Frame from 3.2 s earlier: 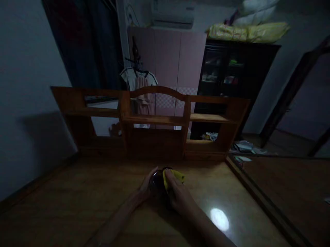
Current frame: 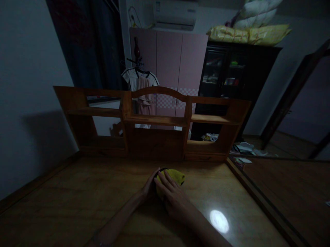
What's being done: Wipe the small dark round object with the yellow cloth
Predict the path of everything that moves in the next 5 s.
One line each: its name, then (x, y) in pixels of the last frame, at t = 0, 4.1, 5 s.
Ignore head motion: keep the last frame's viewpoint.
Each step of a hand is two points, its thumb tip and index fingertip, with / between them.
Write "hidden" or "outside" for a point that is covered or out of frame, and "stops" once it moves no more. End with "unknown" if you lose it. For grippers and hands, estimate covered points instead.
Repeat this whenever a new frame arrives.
right hand: (171, 199)/(157, 179) (169, 196)/(163, 186) (169, 197)/(163, 186)

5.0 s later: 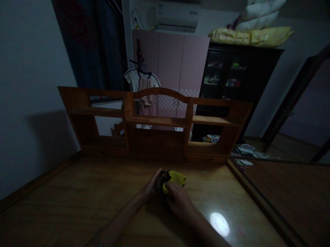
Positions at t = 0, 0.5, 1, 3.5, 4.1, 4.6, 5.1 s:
small dark round glossy object: (161, 181) (161, 180) (162, 179) hidden (177, 175) (176, 172) (175, 173)
yellow cloth with dark backing: (174, 181) (174, 181) (172, 183) (178, 184) (181, 193) (182, 190) (181, 189)
right hand: (169, 198)/(163, 187) (169, 198)/(163, 187) (170, 196)/(163, 186) (181, 182)/(175, 177) (184, 187)/(177, 181) (184, 187)/(178, 183) (182, 188)/(179, 184)

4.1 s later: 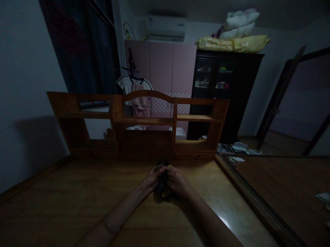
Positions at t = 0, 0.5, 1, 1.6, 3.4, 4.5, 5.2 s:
yellow cloth with dark backing: (165, 185) (165, 182) (165, 181) (166, 180) (165, 181) (165, 178) (165, 178)
left hand: (165, 168)/(165, 165) (164, 167)/(166, 165) (164, 167)/(166, 165) (161, 164)/(162, 163) (157, 164)/(163, 165) (155, 163)/(161, 162) (155, 161)/(162, 163)

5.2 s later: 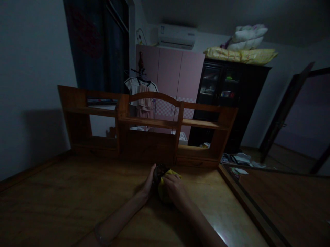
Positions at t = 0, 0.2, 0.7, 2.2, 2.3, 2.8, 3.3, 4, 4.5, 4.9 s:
small dark round glossy object: (160, 174) (160, 173) (160, 174) (164, 174) (166, 174) (167, 173) (169, 174) (172, 173) (170, 175) (169, 175)
yellow cloth with dark backing: (166, 185) (166, 184) (166, 185) (172, 181) (170, 187) (168, 187) (168, 188) (172, 187) stops
left hand: (156, 166)/(163, 168) (156, 166)/(163, 167) (155, 167)/(162, 167) (162, 172)/(163, 168) (165, 173)/(162, 164) (161, 171)/(161, 161) (163, 173)/(162, 162) (169, 175)/(168, 162) (170, 179)/(169, 164) (170, 180)/(170, 165)
right hand: (165, 184)/(159, 181) (166, 184)/(160, 181) (167, 184)/(161, 182) (165, 184)/(162, 181) (164, 182)/(162, 180) (168, 178)/(166, 174) (169, 180)/(168, 172) (174, 177)/(173, 173) stops

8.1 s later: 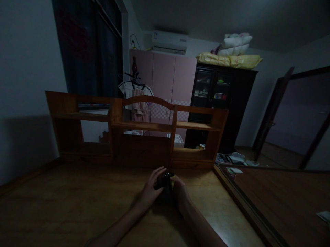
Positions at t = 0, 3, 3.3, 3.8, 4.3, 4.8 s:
left hand: (163, 185)/(166, 170) (165, 185)/(162, 169) (164, 183)/(160, 169) (165, 184)/(161, 170) (156, 173)/(160, 170) (158, 174)/(159, 171)

